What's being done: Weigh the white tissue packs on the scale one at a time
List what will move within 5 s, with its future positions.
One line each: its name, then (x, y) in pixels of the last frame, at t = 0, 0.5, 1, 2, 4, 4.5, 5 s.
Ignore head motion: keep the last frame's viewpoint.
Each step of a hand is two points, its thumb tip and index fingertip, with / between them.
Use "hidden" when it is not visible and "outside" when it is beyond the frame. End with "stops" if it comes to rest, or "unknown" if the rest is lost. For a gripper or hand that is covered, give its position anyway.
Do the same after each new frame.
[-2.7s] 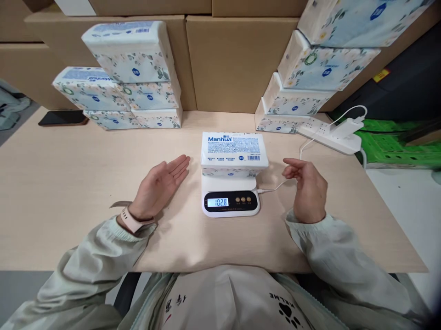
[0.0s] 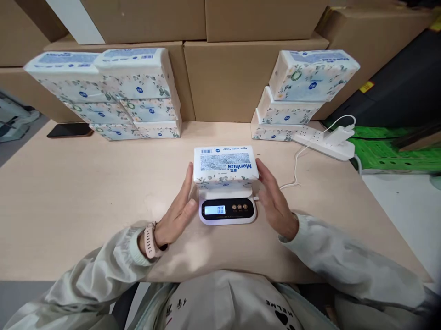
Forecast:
white floral tissue pack: (225, 167) (226, 166) (226, 166) (226, 166) (102, 145) stops
white floral tissue pack: (314, 75) (314, 75) (314, 75) (314, 75) (314, 75) (314, 75) (264, 119)
left hand: (193, 201)/(193, 164) (168, 190)/(176, 162) unknown
right hand: (257, 193)/(260, 162) (292, 186)/(288, 164) (291, 186)/(287, 164) (288, 185)/(281, 167) (156, 230)/(149, 191) unknown

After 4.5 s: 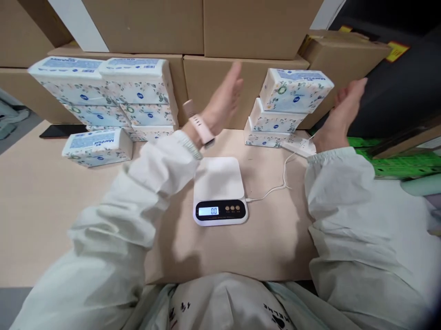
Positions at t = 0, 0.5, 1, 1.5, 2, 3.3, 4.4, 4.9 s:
white floral tissue pack: (295, 90) (254, 126) (221, 167) (221, 167) (221, 167) (221, 167) (157, 149) (143, 146)
left hand: (215, 71)/(235, 81) (222, 115)/(252, 121) (172, 192)/(181, 167) (162, 189)/(177, 168) (162, 189)/(179, 170) (164, 187)/(180, 177) (162, 166)/(149, 148) (151, 158)/(134, 138)

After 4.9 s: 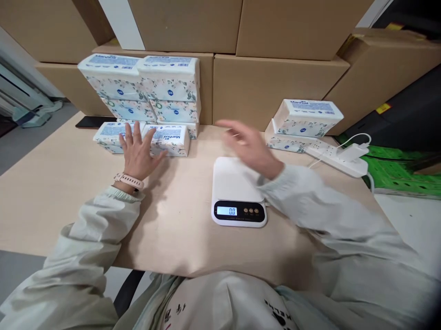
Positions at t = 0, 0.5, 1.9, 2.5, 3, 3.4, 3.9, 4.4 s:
white floral tissue pack: (307, 117) (307, 117) (242, 165) stops
left hand: (174, 152)/(160, 132) (293, 84)/(300, 97) (184, 179)/(193, 174) stops

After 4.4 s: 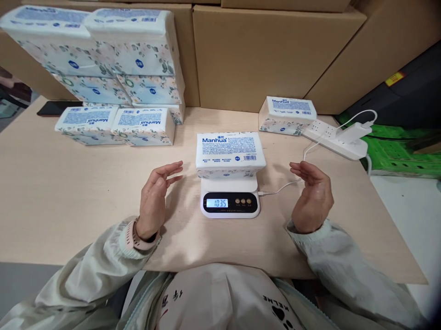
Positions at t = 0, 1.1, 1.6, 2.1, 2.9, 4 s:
white floral tissue pack: (287, 115) (287, 115) (280, 115) (283, 101) (231, 158) (231, 158)
left hand: (162, 174)/(176, 167) (112, 116)/(73, 88) (222, 87)/(230, 106) (257, 73)/(275, 105) (152, 172)/(169, 155) (151, 174)/(171, 159)
right hand: (320, 182)/(301, 165) (167, 123)/(166, 109) (306, 96)/(297, 104) (318, 89)/(300, 95) (313, 180)/(306, 163) (332, 181)/(319, 164)

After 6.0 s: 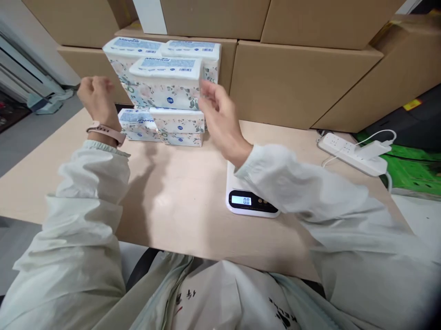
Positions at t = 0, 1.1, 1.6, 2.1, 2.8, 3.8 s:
white floral tissue pack: (138, 124) hidden (223, 145) (258, 157) stops
right hand: (197, 93)/(196, 83) (158, 193)/(168, 180) (263, 156)/(239, 156) (304, 168)/(288, 157) (344, 174)/(334, 160) (342, 175)/(328, 162)

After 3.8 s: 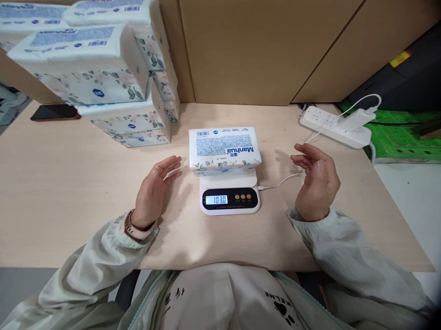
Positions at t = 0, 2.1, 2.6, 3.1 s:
white floral tissue pack: (81, 64) (127, 37) (229, 151) (229, 151)
right hand: (317, 160)/(303, 146) (244, 11)/(179, 38) (282, 170)/(273, 146) (311, 164)/(304, 150)

